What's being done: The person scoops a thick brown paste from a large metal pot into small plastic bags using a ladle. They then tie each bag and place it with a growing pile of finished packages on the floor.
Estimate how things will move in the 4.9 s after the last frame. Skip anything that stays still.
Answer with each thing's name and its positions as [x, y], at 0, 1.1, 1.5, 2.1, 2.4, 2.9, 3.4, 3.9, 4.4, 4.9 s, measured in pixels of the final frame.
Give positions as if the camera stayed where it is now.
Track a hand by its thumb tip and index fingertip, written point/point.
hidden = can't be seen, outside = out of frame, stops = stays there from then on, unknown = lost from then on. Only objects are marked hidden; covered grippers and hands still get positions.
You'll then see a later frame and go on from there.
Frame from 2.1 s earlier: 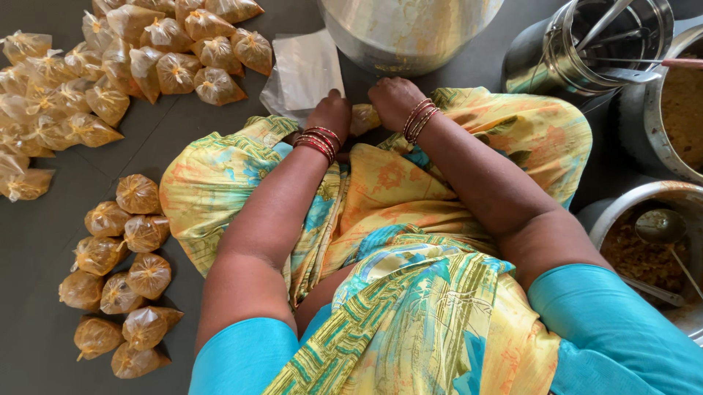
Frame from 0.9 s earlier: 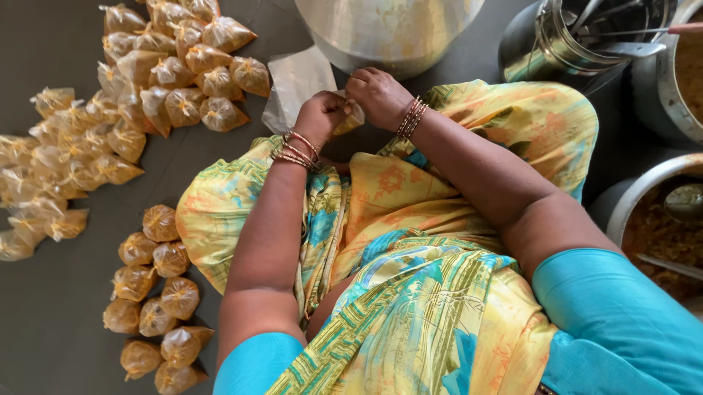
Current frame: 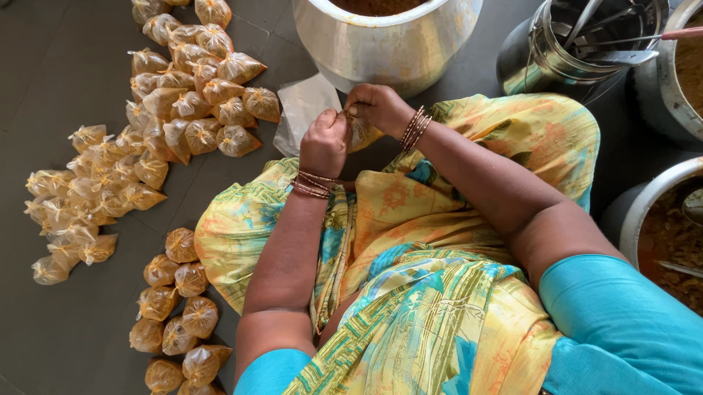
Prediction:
small clear plastic bag of brown paste: [361, 132] [357, 140] [349, 144] [352, 145] [352, 144] [351, 140] [357, 139] [355, 138] [348, 144] [345, 150]
left hand: [343, 124]/[343, 114] [347, 125]/[352, 124] [343, 123]/[351, 122] [343, 126]/[337, 126] [343, 128]/[337, 126] [340, 128]/[337, 127] [352, 135]/[349, 130] [348, 137]/[344, 132] [335, 136]/[333, 127] [337, 141]/[334, 145]
right hand: [349, 111]/[348, 110] [361, 113]/[357, 110] [356, 132]/[360, 125] [353, 132]/[354, 126] [355, 134]/[355, 128] [360, 139]/[361, 133] [359, 134]/[356, 129] [363, 134]/[359, 125] [358, 129]/[357, 123] [351, 139]/[350, 135]

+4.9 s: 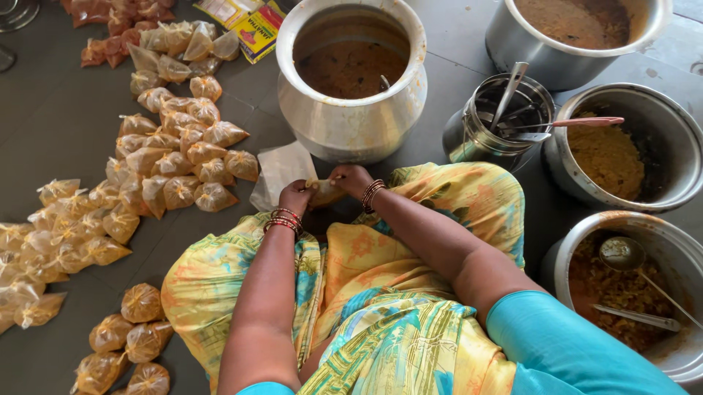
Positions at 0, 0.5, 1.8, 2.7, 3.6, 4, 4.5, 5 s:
small clear plastic bag of brown paste: [325, 193] [325, 200] [322, 202] [319, 203] [315, 201] [312, 206] [283, 164] [324, 213]
left hand: [318, 185]/[315, 188] [316, 188]/[313, 187] [317, 197]/[311, 195] [303, 195]/[304, 195] [303, 193]/[303, 203] [294, 200]/[295, 210] [253, 137]/[257, 152] [301, 189]/[297, 194]
right hand: [331, 183]/[330, 179] [334, 186]/[332, 181] [331, 194]/[334, 192] [335, 196]/[330, 189] [324, 196]/[331, 201] [325, 196]/[331, 204] [305, 129]/[309, 120] [331, 188]/[329, 187]

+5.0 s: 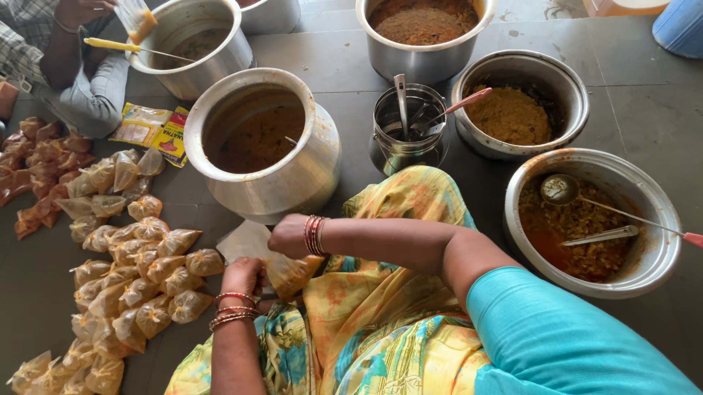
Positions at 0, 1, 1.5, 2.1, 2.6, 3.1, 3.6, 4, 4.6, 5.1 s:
small clear plastic bag of brown paste: [290, 272] [262, 263] [287, 272] [288, 279] [281, 269] [285, 260] [300, 257] [293, 262] [289, 263] [285, 271]
left hand: [261, 259]/[259, 266] [223, 250]/[228, 259] [264, 255]/[262, 262] [276, 259]/[275, 262] [277, 260]/[272, 263] [273, 253]/[269, 254] [282, 255]/[279, 252] [292, 248]/[289, 247] [278, 253]/[275, 256] [283, 261]/[279, 255]
right hand: [285, 248]/[283, 247] [256, 234]/[257, 233] [290, 258]/[283, 254] [287, 264]/[283, 259] [278, 255]/[270, 248] [277, 245]/[269, 242] [291, 244]/[285, 246] [303, 245]/[298, 241] [294, 254]/[289, 252] [291, 260]/[291, 253]

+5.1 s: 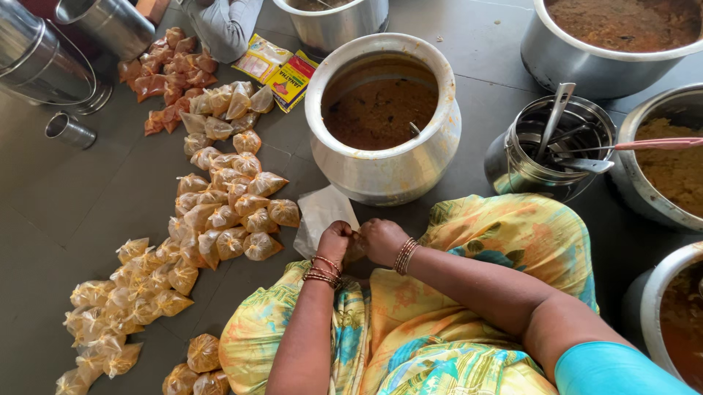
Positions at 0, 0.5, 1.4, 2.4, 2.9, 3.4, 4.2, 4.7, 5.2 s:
right hand: [363, 242]/[366, 236] [357, 253]/[360, 243] [354, 246]/[364, 240] [354, 255]/[367, 249] [351, 260]/[361, 248] [367, 237]/[373, 235] [357, 248]/[362, 245] [352, 261]/[349, 252] [347, 239]/[353, 230]

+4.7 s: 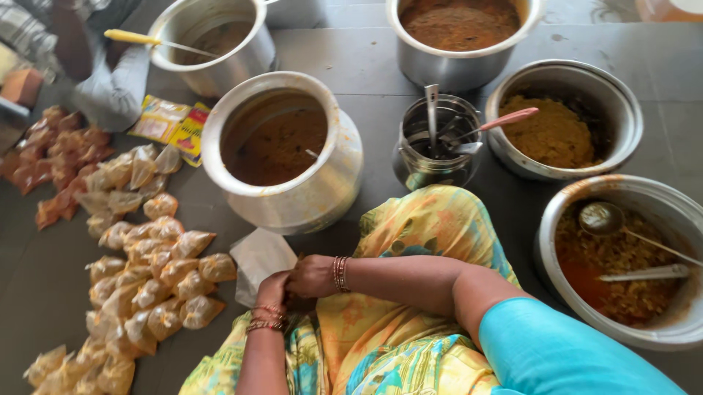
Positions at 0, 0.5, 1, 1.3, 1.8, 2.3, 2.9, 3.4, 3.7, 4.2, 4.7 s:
small clear plastic bag of brown paste: hidden [301, 290] [295, 279] [298, 275] [307, 280] [311, 288] hidden hidden hidden hidden hidden
left hand: [289, 270]/[294, 275] [287, 276]/[290, 275] [286, 274]/[283, 275] [288, 270]/[285, 271] [294, 267]/[290, 277] [297, 272]/[299, 272] [295, 274]/[300, 275] [292, 273]/[298, 276] [292, 274]/[299, 274] [293, 274]/[299, 276] [296, 282]/[297, 279]
right hand: [300, 297]/[296, 289] [289, 277]/[293, 266] [294, 272]/[286, 262] [292, 264]/[290, 262] [295, 276]/[294, 272] [299, 274]/[295, 276] [301, 282]/[302, 273] [298, 287]/[300, 278] [299, 283]/[300, 275] [295, 284]/[297, 274] [295, 295]/[298, 279]

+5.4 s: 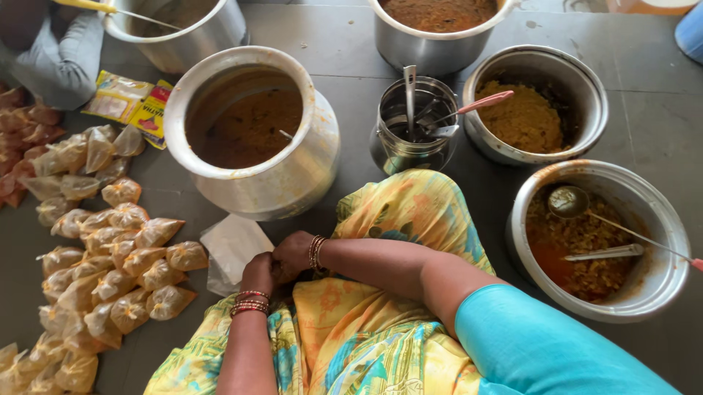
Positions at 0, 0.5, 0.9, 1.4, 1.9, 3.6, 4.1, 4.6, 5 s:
small clear plastic bag of brown paste: [281, 276] [287, 271] [289, 261] [290, 249] [290, 245] outside outside stops
left hand: [278, 263]/[275, 260] [282, 259]/[277, 258] [284, 262]/[279, 260] [277, 244]/[274, 242] [276, 243]/[278, 239] outside outside [173, 252]/[172, 250] [254, 247]/[252, 246]
right hand: [282, 274]/[282, 264] [293, 271]/[290, 258] [281, 285]/[294, 269] [293, 242]/[295, 234] [287, 231]/[293, 234] [295, 207]/[289, 211] [300, 208]/[296, 210] [289, 239]/[286, 237] [286, 252]/[287, 249]

